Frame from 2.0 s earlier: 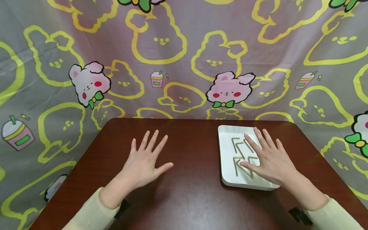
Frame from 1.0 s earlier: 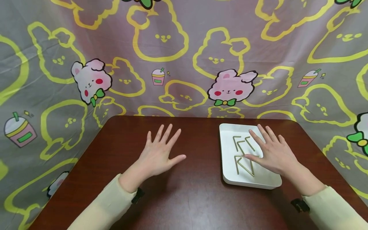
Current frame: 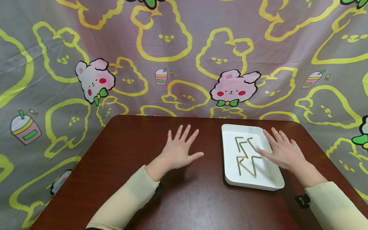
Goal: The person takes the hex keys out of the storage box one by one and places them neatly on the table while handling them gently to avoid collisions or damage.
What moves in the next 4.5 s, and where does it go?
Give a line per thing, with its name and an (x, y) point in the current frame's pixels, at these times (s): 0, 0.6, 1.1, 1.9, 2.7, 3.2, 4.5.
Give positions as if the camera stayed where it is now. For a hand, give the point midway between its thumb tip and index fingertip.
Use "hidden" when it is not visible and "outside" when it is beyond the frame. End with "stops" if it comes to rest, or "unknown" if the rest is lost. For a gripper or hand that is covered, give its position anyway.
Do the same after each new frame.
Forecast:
right hand: (261, 140) (268, 142) (267, 147) stops

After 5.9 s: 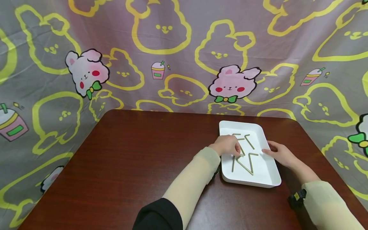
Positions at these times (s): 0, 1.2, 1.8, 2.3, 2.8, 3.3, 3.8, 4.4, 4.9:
brass hex key: (233, 162) (235, 155) (225, 149) (210, 146) (190, 146) (178, 145) (171, 146) stops
left hand: (239, 155) (240, 147) (230, 141) (215, 138) (194, 139) (181, 138) (174, 139) stops

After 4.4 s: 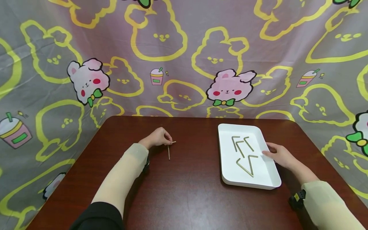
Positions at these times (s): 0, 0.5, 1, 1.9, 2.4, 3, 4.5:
left hand: (171, 144) (171, 144) (171, 144) (171, 144) (171, 144) (184, 137) (243, 151)

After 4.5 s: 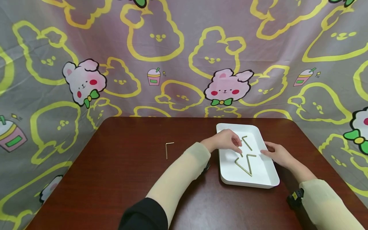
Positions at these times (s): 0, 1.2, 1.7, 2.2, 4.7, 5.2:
brass hex key: (241, 167) (241, 167) (239, 170) (233, 168) (231, 157) (220, 154)
left hand: (241, 150) (237, 161) (238, 162) (238, 162) (236, 148) (224, 144)

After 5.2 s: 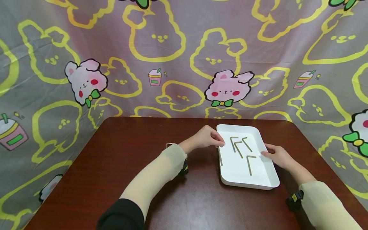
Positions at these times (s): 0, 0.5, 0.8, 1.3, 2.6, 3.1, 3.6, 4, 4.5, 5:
brass hex key: (220, 155) (202, 149) (194, 146) (185, 147) (180, 149) stops
left hand: (224, 145) (206, 140) (198, 137) (188, 138) (183, 144) (182, 144) (182, 144) (183, 142) (197, 139) (218, 136)

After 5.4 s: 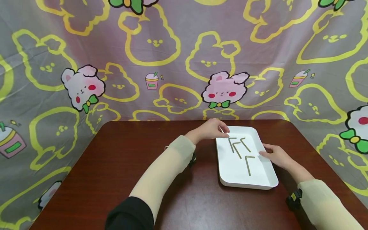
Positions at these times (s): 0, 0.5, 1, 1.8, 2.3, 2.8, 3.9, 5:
brass hex key: (247, 164) (247, 164) (247, 164) (248, 165) (247, 166) (244, 169) (249, 160) (218, 147)
left hand: (229, 136) (248, 145) (254, 151) (249, 159) (248, 159) (246, 160) (251, 150) (220, 139)

